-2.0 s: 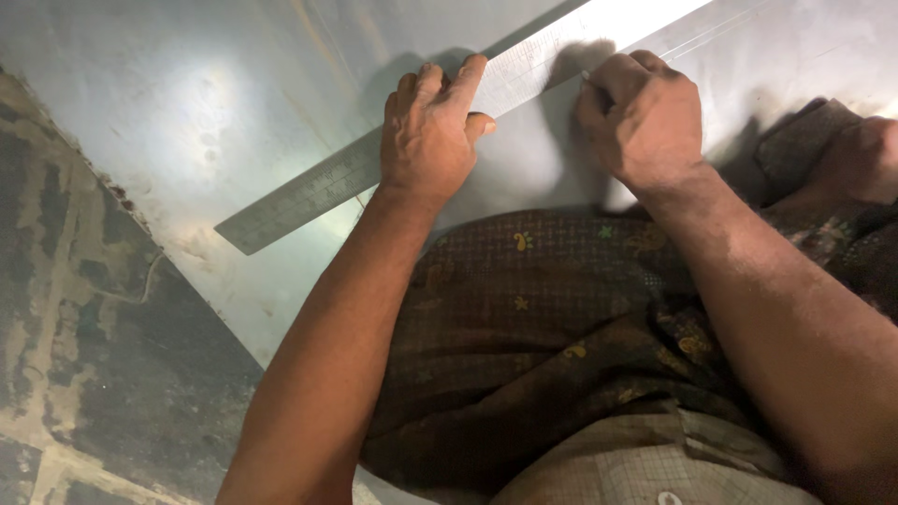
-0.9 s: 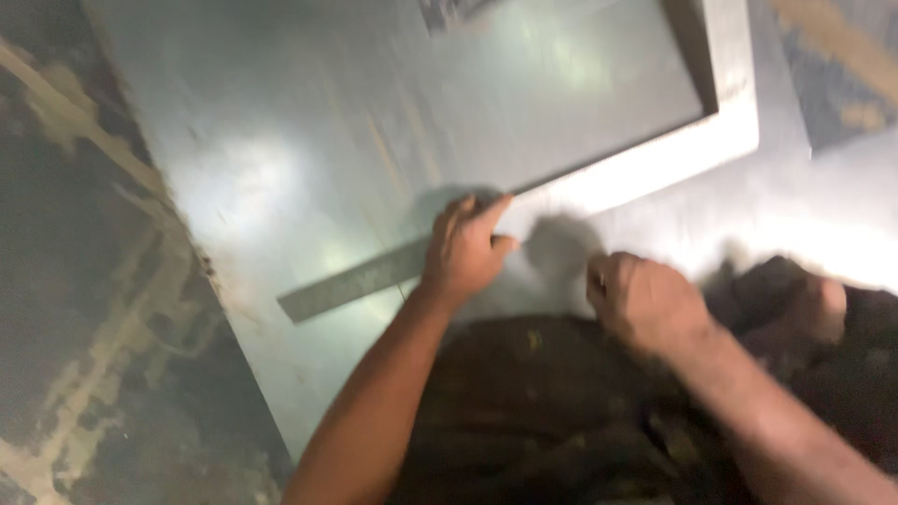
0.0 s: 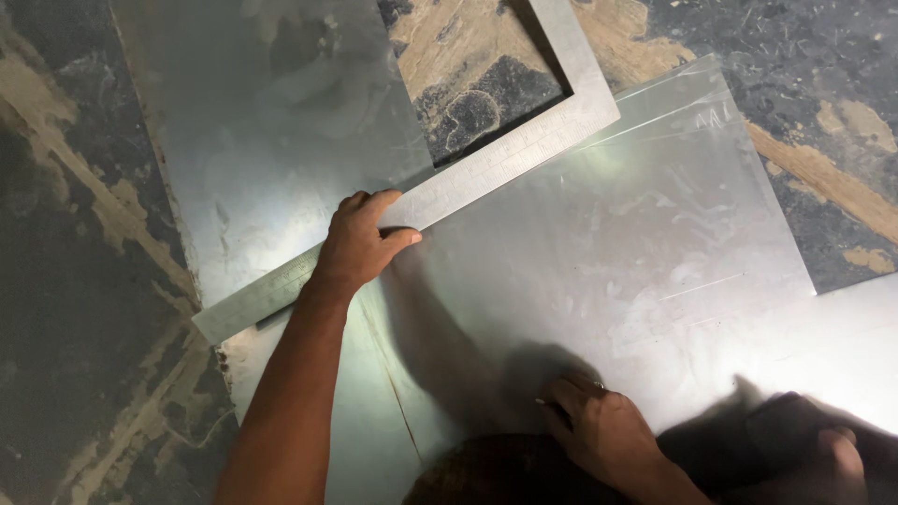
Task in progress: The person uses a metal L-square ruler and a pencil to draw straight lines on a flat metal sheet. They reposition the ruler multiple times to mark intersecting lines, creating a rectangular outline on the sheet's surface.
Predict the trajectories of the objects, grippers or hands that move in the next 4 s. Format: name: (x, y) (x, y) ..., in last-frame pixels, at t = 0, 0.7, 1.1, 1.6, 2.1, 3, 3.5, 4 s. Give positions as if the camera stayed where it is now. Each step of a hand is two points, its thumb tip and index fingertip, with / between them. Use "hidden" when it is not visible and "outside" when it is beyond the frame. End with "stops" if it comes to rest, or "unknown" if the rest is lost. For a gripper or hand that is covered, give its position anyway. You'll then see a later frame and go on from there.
metal L-square ruler: (463, 184) (489, 221) (489, 230) (495, 210) (495, 203) (506, 195) (542, 185) (551, 183)
thin pale pencil: (540, 401) (563, 423) (568, 420) (570, 256) (541, 303) (634, 189) (621, 189) (620, 187)
left hand: (417, 238)/(394, 194) (433, 272)/(417, 228) (431, 279)/(424, 232) (434, 257)/(427, 206) (437, 255)/(428, 206) (448, 245)/(438, 194) (481, 238)/(473, 187) (488, 235)/(480, 182)
right hand: (549, 413)/(546, 392) (570, 432)/(572, 416) (579, 438)/(575, 414) (580, 256)/(588, 249) (555, 311)/(567, 303) (637, 193)/(644, 194) (624, 197)/(650, 158) (624, 195)/(656, 156)

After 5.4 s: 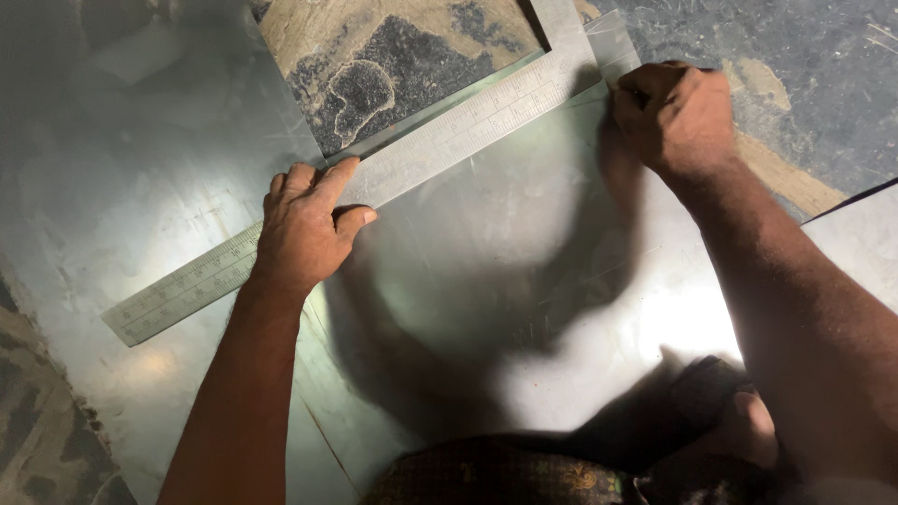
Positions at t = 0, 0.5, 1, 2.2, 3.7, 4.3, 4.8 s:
metal L-square ruler: (428, 151) (427, 150) (420, 150) (419, 153) (357, 186) stops
thin pale pencil: (612, 86) (628, 63) (611, 83) (560, 186) (565, 169) (575, 158) (529, 172)
left hand: (376, 213)/(356, 155) (374, 213)/(354, 156) (373, 213)/(353, 155) (360, 220)/(338, 158) (293, 248)/(269, 195) (295, 247)/(271, 198) (297, 244)/(277, 196)
right hand: (613, 94)/(629, 102) (645, 71)/(647, 72) (610, 91)/(631, 93) (573, 194)/(574, 199) (579, 176)/(581, 180) (588, 167)/(586, 170) (540, 179)/(532, 176)

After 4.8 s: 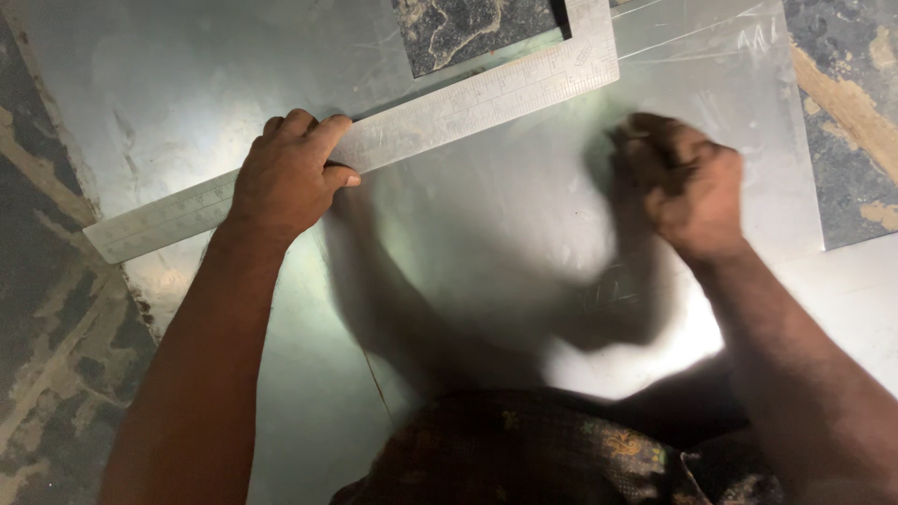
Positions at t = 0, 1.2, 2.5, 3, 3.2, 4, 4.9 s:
thin pale pencil: (627, 133) (582, 123) (615, 170) (608, 131) (566, 118) hidden (532, 100)
right hand: (638, 143)/(629, 139) (596, 117)/(607, 132) (623, 173)/(630, 172) (617, 131)/(619, 129) (577, 125)/(578, 128) (594, 128)/(627, 140) (539, 94)/(533, 93)

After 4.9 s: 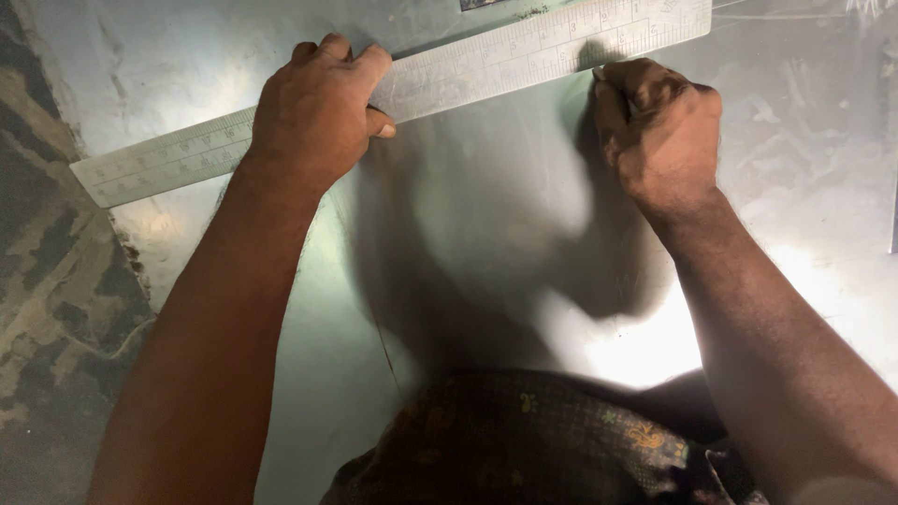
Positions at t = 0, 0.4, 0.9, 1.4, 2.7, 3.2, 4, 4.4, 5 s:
metal L-square ruler: (485, 66) (483, 65) (482, 64) (470, 62) (521, 266) (533, 328) stops
thin pale pencil: (598, 74) (595, 72) (593, 70) (762, 176) outside stops
left hand: (392, 128)/(376, 69) (392, 126)/(373, 68) (388, 127)/(374, 70) (388, 122)/(371, 61) (434, 323)/(405, 283) outside outside outside (579, 414)/(556, 331)
right hand: (601, 69)/(594, 66) (610, 87)/(639, 106) (589, 64)/(593, 75) (783, 192)/(805, 188) outside outside outside outside outside/(621, 489)

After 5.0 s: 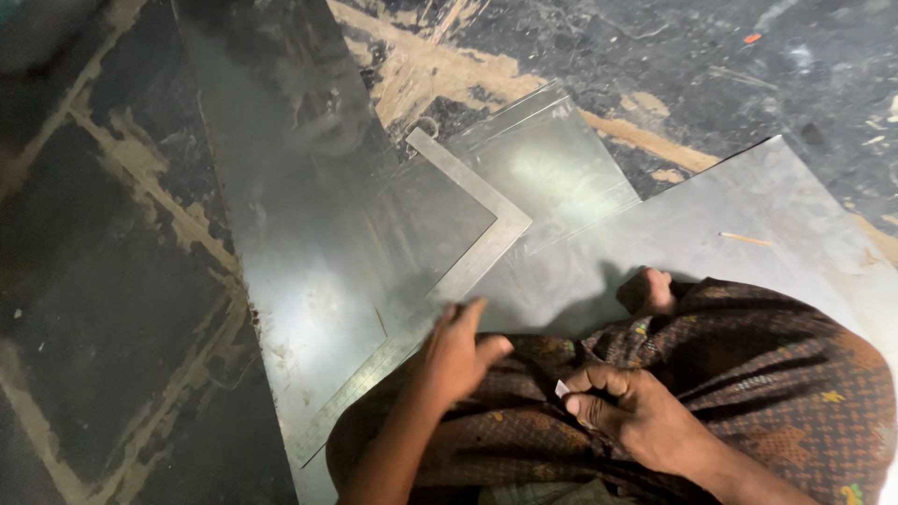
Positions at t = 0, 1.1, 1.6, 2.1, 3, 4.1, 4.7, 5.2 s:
metal L-square ruler: (452, 289) (435, 299) (452, 308) (454, 303) (454, 303) (458, 305) (469, 307) (471, 307)
small flat metal scriber: (563, 390) (533, 338) (522, 313) (520, 312) (523, 315) (530, 255) (490, 144) hidden
left hand: (508, 344)/(481, 296) (416, 331)/(425, 280) (451, 300)/(437, 307) (450, 299)/(434, 311) (451, 297)/(434, 313) (454, 300)/(431, 317) (462, 306)/(439, 325) (466, 308)/(441, 327)
right hand: (570, 407)/(558, 400) (546, 351)/(542, 338) (528, 318)/(533, 310) (523, 315)/(528, 309) (529, 318)/(535, 318) (536, 260)/(535, 260) (474, 143)/(483, 140) unknown

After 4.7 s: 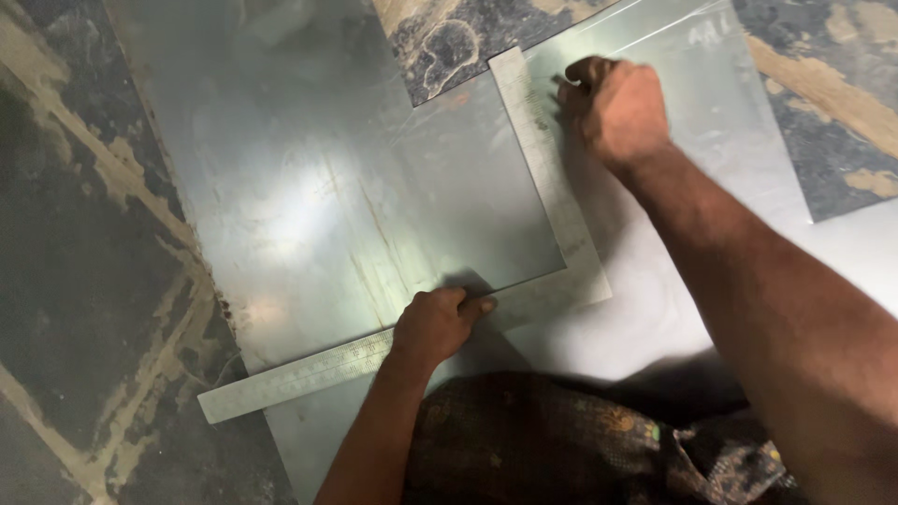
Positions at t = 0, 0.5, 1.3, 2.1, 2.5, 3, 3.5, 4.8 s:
small flat metal scriber: (570, 81) hidden hidden (585, 328) (578, 329) (575, 327) (576, 329) (716, 200)
left hand: (493, 304)/(460, 320) (499, 310)/(464, 326) (495, 300)/(471, 312) (479, 300)/(454, 313) (478, 302)/(454, 313) stops

